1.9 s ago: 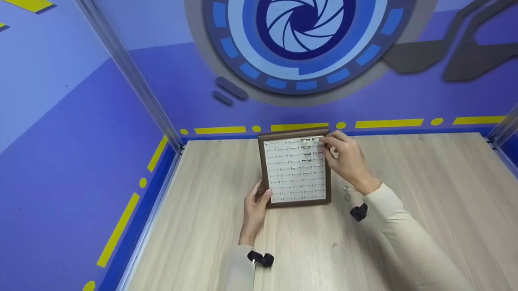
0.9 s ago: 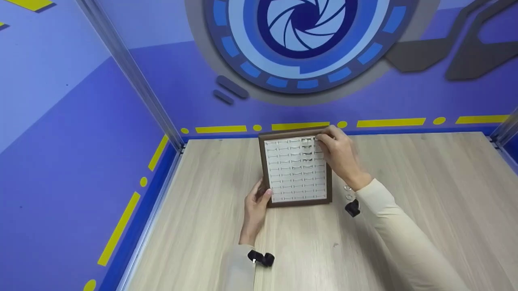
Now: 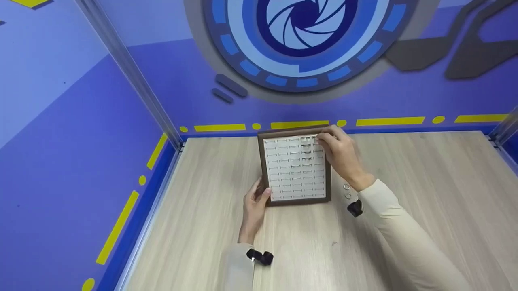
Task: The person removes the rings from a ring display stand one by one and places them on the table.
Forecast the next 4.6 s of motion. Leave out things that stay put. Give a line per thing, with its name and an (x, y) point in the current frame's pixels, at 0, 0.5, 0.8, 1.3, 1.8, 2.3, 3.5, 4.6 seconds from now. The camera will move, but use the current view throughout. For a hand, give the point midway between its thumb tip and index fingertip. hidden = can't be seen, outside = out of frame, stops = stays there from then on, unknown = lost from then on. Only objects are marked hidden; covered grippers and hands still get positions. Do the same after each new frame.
dark gold ring: (317, 137) (319, 138) (322, 143) (328, 152) (338, 159) (346, 168) (356, 185) (358, 195)
right hand: (320, 141) (323, 144) (326, 149) (332, 158) (343, 166) (352, 176) (359, 192) (362, 199)

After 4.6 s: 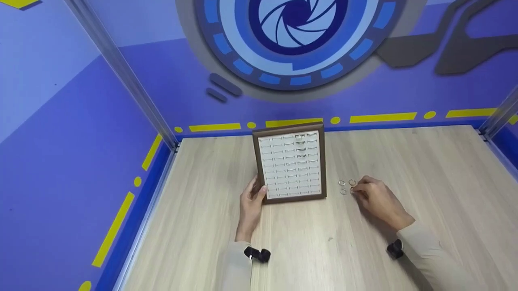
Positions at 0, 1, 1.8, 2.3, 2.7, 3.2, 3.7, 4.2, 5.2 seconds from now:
right hand: (356, 195) (356, 197) (356, 193) (350, 173) (339, 168) (322, 161) (311, 162) (305, 160) (305, 160)

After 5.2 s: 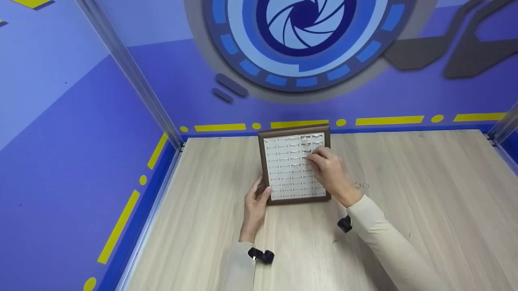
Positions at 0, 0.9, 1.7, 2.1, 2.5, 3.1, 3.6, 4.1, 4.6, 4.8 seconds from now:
gold ring: (306, 158) (311, 160) (324, 168) (335, 171) (346, 175) (358, 179) (363, 183) (368, 187) (367, 192) (367, 193)
right hand: (311, 162) (316, 165) (328, 173) (339, 177) (351, 182) (363, 187) (369, 191) (371, 192) (371, 197) (373, 198)

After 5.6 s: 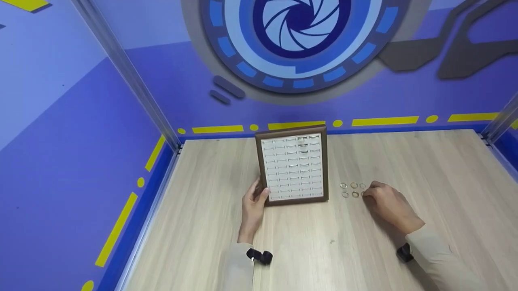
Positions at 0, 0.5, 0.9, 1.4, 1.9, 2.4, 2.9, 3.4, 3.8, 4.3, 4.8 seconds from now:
dark silver ring: (303, 152) (303, 152) (303, 152) (303, 152) (303, 152) (304, 151) (304, 151) (305, 152) (306, 154) (310, 158) (325, 170)
right hand: (369, 198) (365, 184) (352, 170) (332, 162) (315, 157) (306, 156) (307, 154) (309, 156) (310, 158) (315, 163) (330, 175)

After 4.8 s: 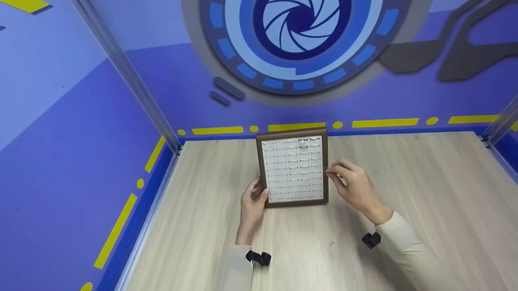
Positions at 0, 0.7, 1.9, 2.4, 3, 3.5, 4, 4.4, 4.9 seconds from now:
dark silver ring: (325, 172) (344, 193) (347, 205) stops
right hand: (331, 176) (346, 200) (351, 211) (351, 211) (350, 210) (347, 192) (329, 170) (315, 157) (310, 153)

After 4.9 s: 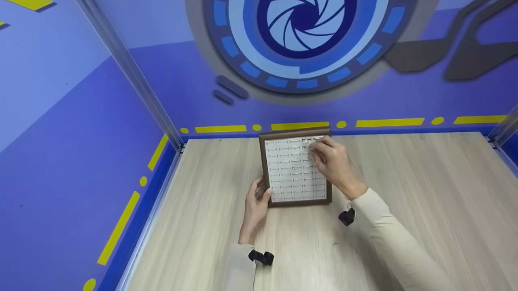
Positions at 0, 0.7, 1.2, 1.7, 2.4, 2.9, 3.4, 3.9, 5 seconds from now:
pale gold ring: (307, 146) (306, 146) (306, 147) (307, 147) (308, 151) (314, 159) (328, 167) (343, 174) (355, 195)
right hand: (313, 153) (310, 151) (310, 152) (311, 153) (312, 157) (318, 165) (331, 174) (346, 182) (359, 203)

